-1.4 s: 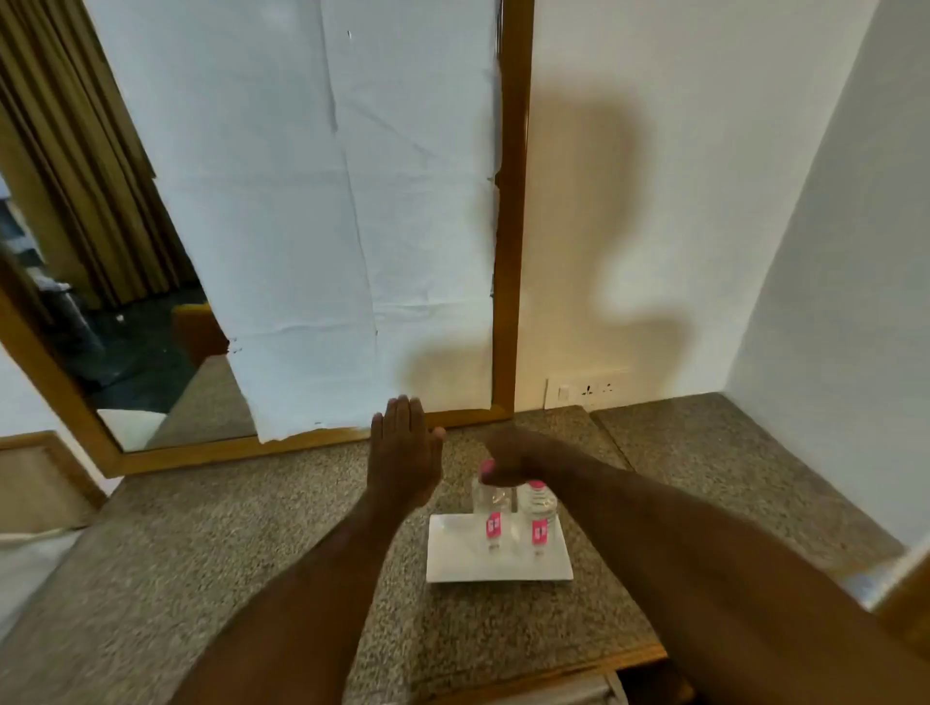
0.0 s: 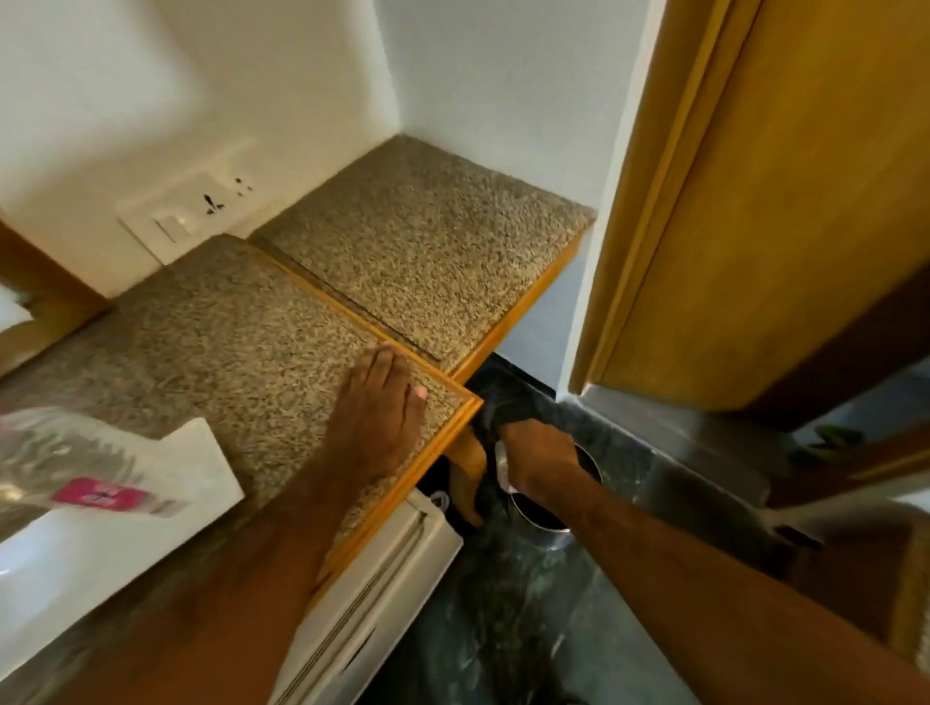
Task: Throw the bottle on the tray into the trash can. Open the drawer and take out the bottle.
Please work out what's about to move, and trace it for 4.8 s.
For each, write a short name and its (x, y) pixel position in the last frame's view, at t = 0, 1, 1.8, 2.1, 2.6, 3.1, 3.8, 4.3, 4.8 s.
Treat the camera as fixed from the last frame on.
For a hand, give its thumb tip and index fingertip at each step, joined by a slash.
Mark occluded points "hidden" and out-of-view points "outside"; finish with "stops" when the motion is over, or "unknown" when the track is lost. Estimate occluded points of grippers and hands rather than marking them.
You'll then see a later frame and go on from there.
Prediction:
clear water bottle with pink cap: (504, 465) hidden hidden hidden (522, 500) stops
white mini fridge door: (381, 611) (381, 611) (327, 673) (350, 681) outside (556, 617) (559, 594) (559, 594) (557, 606)
clear water bottle with pink cap: hidden hidden hidden hidden (447, 591) (447, 591) (474, 563) (475, 616) (432, 641)
clear water bottle with pink cap: hidden hidden hidden hidden (430, 635) (430, 635) (497, 584) (493, 642) hidden
left hand: (414, 389)/(397, 363) (351, 666)/(341, 609) outside/(288, 691) outside outside/(385, 696) (466, 644)/(458, 609) (465, 602)/(479, 568) (466, 633)/(462, 619) (427, 656)/(406, 644)
right hand: (511, 468)/(506, 450) (424, 616)/(415, 594) (356, 650)/(341, 617) (371, 662)/(353, 630) outside/(455, 671) (565, 639)/(572, 585) (490, 630)/(500, 580) (493, 680)/(492, 643) (554, 551)/(515, 526)

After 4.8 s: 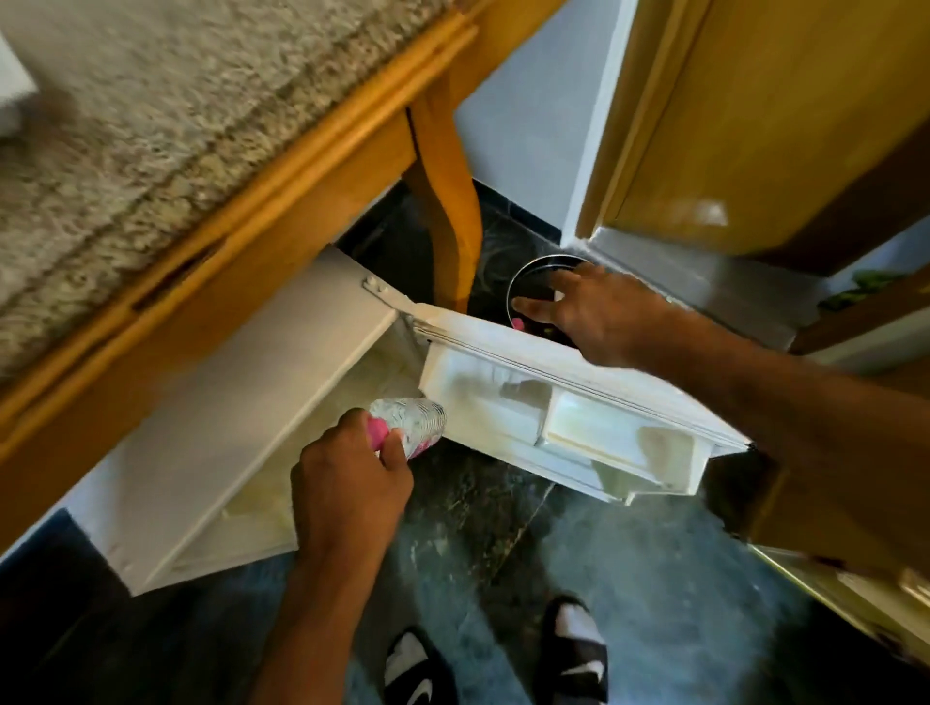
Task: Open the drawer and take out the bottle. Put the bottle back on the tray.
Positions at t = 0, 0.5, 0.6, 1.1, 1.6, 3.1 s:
white mini fridge door: (567, 404) (532, 460) (491, 486) (325, 449) (219, 513) hidden
clear water bottle with pink cap: (407, 424) (342, 509) (311, 520) (211, 527) (117, 604) hidden
left hand: (399, 434)/(373, 425) (329, 514)/(311, 520) (298, 524)/(280, 536) (189, 531)/(153, 532) (43, 586)/(23, 585) unknown
right hand: (571, 327)/(519, 299) (553, 415)/(491, 398) (534, 446)/(465, 417) (338, 454)/(333, 404) (230, 482)/(228, 455) unknown

